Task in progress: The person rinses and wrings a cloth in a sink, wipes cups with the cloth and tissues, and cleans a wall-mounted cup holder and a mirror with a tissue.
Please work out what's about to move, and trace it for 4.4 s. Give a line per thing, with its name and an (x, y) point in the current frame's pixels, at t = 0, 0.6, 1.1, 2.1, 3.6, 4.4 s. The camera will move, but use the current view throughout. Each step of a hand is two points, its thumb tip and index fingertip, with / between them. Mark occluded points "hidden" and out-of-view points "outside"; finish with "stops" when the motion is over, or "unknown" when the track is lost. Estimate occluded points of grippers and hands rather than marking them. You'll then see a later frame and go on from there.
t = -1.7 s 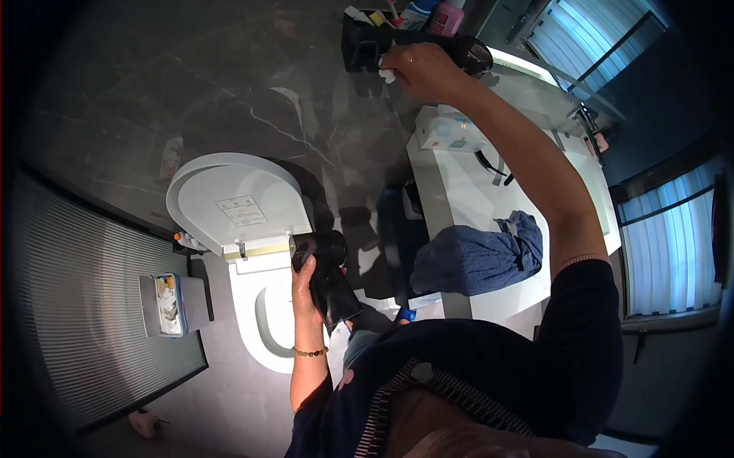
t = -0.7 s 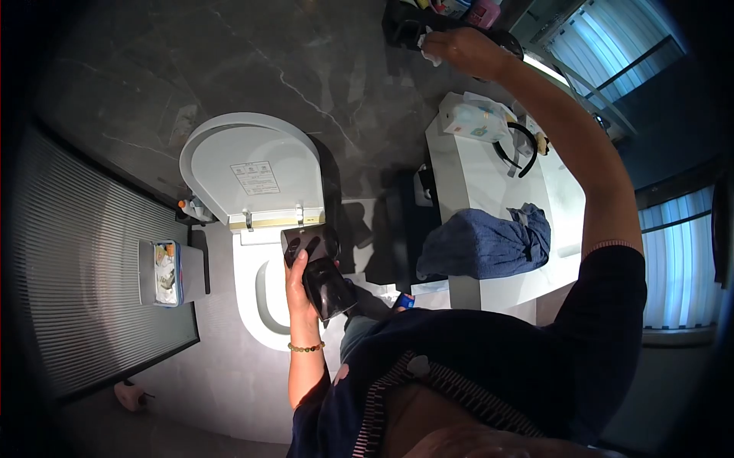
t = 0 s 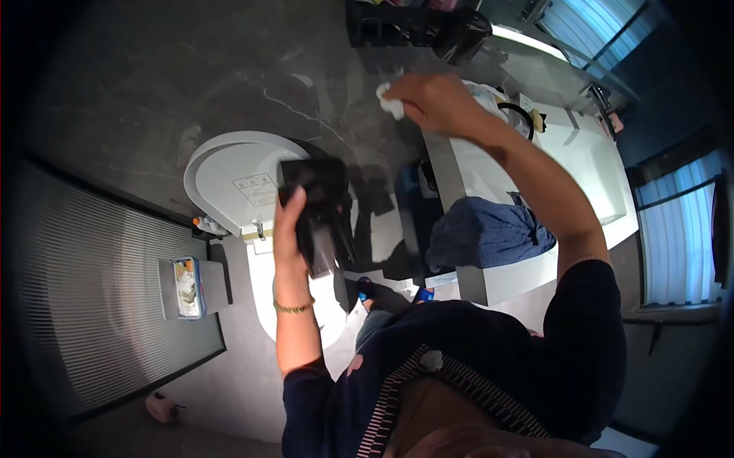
white tissue: (390, 101) (507, 196) (530, 213) (515, 120) (515, 21) (568, 117)
glossy black cup: (313, 181) outside outside (461, 110) (421, 32) (421, 32)
glossy black cup: (326, 238) (365, 53) (384, 39) (416, 192) (373, 24) (377, 29)
left hand: (299, 191)/(311, 180) (443, 12)/outside (463, 15)/outside (410, 121)/(443, 131) (409, 0)/outside outside
right hand: (412, 104)/(392, 96) (518, 207)/(507, 194) (538, 221)/(530, 209) (488, 135)/(493, 98) (491, 26)/(506, 34) (554, 113)/(553, 112)

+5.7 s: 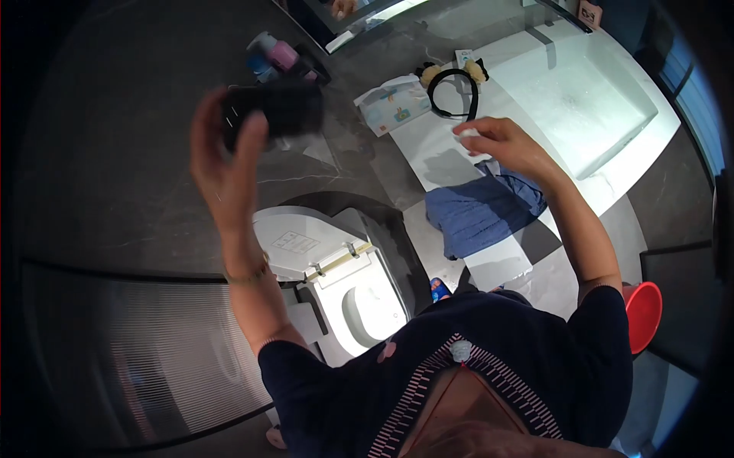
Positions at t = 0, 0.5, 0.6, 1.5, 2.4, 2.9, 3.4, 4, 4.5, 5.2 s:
white tissue: (468, 139) (300, 89) (300, 87) (307, 90) (325, 71) (302, 26) (303, 1) outside (350, 27) outside
glossy black cup: (273, 113) (336, 266) (333, 274) (347, 247) (339, 250) (342, 245) (340, 247) (355, 239) stops
left hand: (259, 121)/(227, 93) (327, 272)/(310, 254) (323, 279)/(308, 264) (334, 249)/(321, 231) (331, 254)/(313, 236) (336, 252)/(316, 231) (336, 250)/(314, 231) (351, 242)/(330, 221) (355, 244)/(333, 223) (357, 241)/(335, 220)
right hand: (466, 144)/(460, 139) (311, 91)/(300, 90) (315, 89)/(306, 91) (320, 97)/(314, 101) (337, 75)/(326, 75) (318, 38)/(309, 38) (280, 20)/(282, 19) outside (367, 35)/(353, 35) (337, 6)/(326, 7)

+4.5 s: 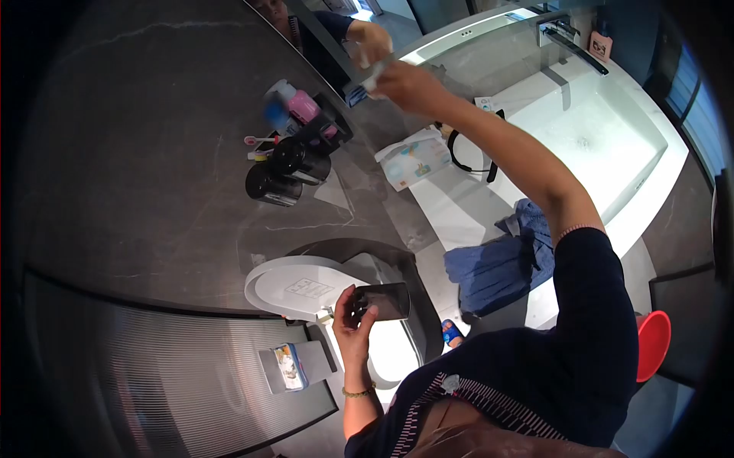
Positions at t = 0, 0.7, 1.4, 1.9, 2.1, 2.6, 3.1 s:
white tissue: (373, 79) (341, 41) (307, 29) (328, 73) (343, 86) (450, 46) (343, 114)
glossy black cup: (378, 302) (381, 299) (382, 297) (389, 281) (393, 277) (380, 291) (382, 267)
left hand: (378, 310)/(355, 288) (380, 307)/(358, 285) (378, 305)/(359, 282) (386, 291)/(367, 264) (388, 287)/(370, 260) (377, 298)/(357, 274) (377, 280)/(351, 251)
right hand: (391, 88)/(377, 88) (362, 57)/(350, 58) (322, 39)/(310, 38) (348, 83)/(334, 82) (363, 100)/(353, 100) (456, 55)/(453, 45) (352, 122)/(345, 115)

